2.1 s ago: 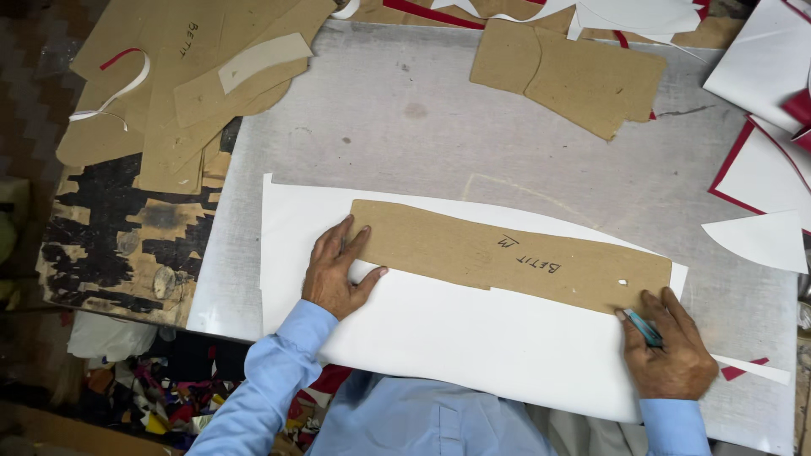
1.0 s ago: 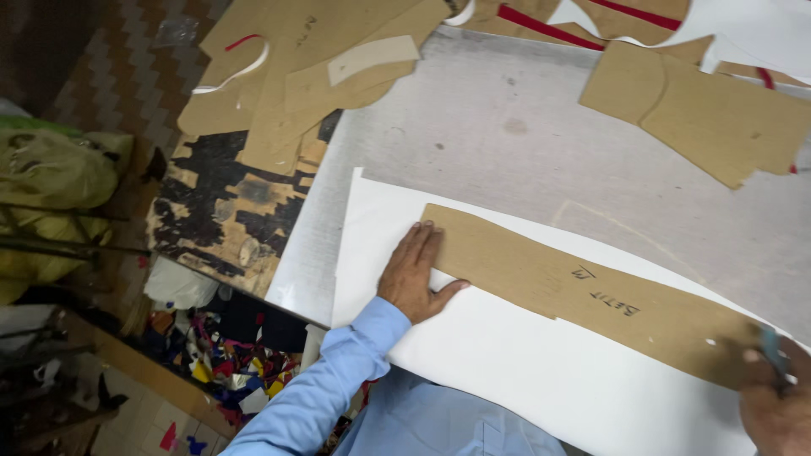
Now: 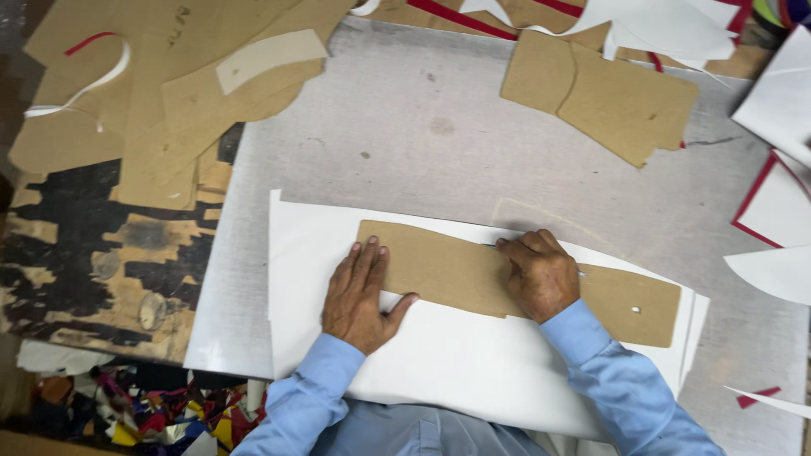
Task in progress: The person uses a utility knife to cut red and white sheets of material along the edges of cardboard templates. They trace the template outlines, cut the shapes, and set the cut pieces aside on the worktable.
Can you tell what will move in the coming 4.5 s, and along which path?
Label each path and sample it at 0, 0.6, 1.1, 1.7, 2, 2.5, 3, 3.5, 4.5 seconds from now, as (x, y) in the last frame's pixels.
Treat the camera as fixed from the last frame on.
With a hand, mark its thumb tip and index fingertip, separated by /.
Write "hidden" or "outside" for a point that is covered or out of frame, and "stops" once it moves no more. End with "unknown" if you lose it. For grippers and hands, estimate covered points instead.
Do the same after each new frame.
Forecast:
teal utility knife: (499, 247) (414, 254) (342, 259) (352, 198) (429, 246) (386, 288) (501, 318) (629, 341) (704, 309)
long cardboard template marked BETIT M: (509, 279) (508, 282) (493, 284) (497, 284) (485, 277) (529, 276) (508, 279) (496, 277) (525, 277)
left hand: (414, 298)/(381, 252) (408, 303)/(383, 266) (400, 304)/(394, 280) (393, 307)/(392, 279) (375, 286)/(393, 269) (449, 250)/(417, 240) (414, 245)/(431, 244) (390, 231)/(443, 247) (404, 281)/(432, 238)
right hand: (520, 258)/(504, 247) (715, 288)/(701, 274) (370, 250)/(344, 260) (372, 188)/(350, 201) (426, 245)/(413, 239) (369, 288)/(353, 277) (481, 314)/(467, 304) (644, 353)/(631, 341) (642, 313)/(687, 307)

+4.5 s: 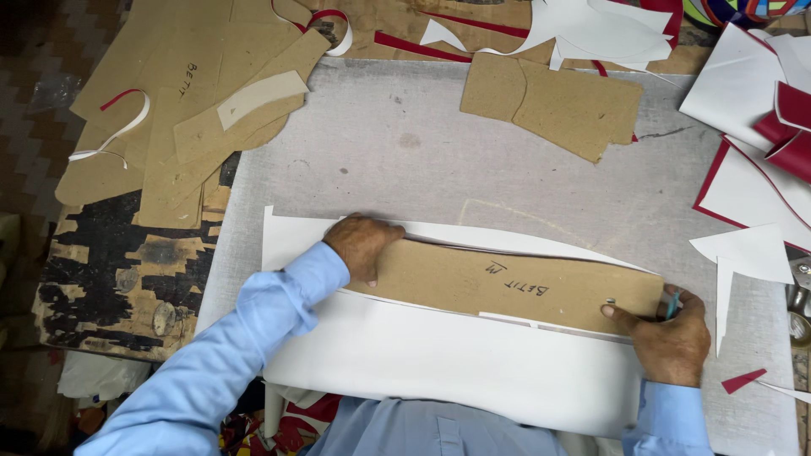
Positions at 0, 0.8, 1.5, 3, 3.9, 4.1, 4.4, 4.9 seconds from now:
teal utility knife: (672, 304) hidden hidden (612, 244) (680, 264) (665, 381) (669, 306) (658, 224)
long cardboard template marked BETIT M: (501, 282) (527, 151) (521, 151) (403, 83) stops
large white sheet: (456, 361) (456, 361) (456, 361) (456, 361) (452, 322) (457, 341) (468, 310) (460, 285)
long red panel with white backing: hidden (537, 166) (516, 93) (374, 79) stops
long thin white and red offcut strip: (532, 242) (532, 242) (532, 242) (530, 217) (666, 7) stops
left hand: (369, 283)/(395, 244) (392, 186)/(390, 164) (408, 196)/(413, 175) (301, 195)/(308, 160) (323, 284)/(275, 265) (322, 283)/(292, 280) (295, 231)/(271, 235) (306, 196)/(280, 175)
right hand: (610, 311)/(657, 305) (624, 198)/(633, 188) (397, 271)/(388, 253) (572, 243)/(580, 233) (643, 272)/(678, 258) (638, 357)/(671, 358) (652, 298)/(669, 310) (625, 227)/(662, 218)

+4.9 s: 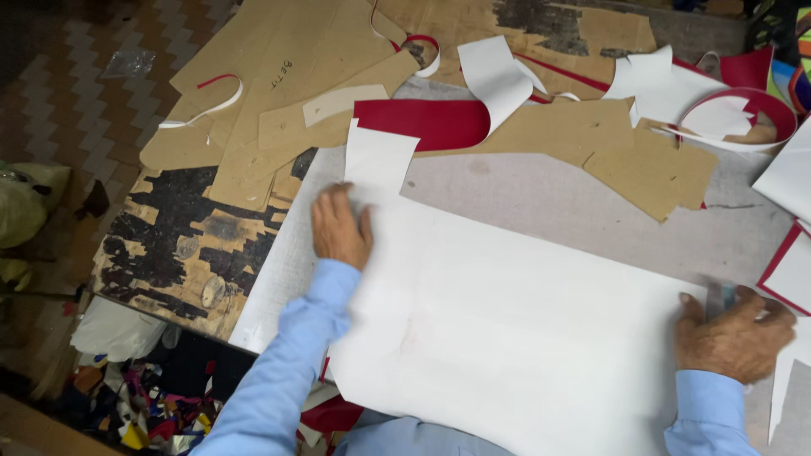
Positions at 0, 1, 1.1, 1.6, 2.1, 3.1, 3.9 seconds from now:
teal utility knife: (725, 298) (580, 239) (590, 287) (646, 311) (668, 323) (761, 307) hidden
large white sheet: (507, 323) (506, 344) stops
long red panel with white backing: (469, 117) (518, 272) (539, 313) (537, 317) (498, 274) (531, 260) (545, 269)
left hand: (374, 210)/(356, 186) (507, 317)/(448, 237) (524, 333)/(501, 266) (385, 265)/(399, 253) (353, 228)/(343, 221) (387, 217)/(379, 210) (381, 213)/(372, 212)
right hand: (687, 294)/(731, 292) (567, 232)/(563, 208) (569, 287)/(569, 257) (602, 327)/(597, 324) (630, 319)/(656, 322) (705, 314)/(728, 312) unknown

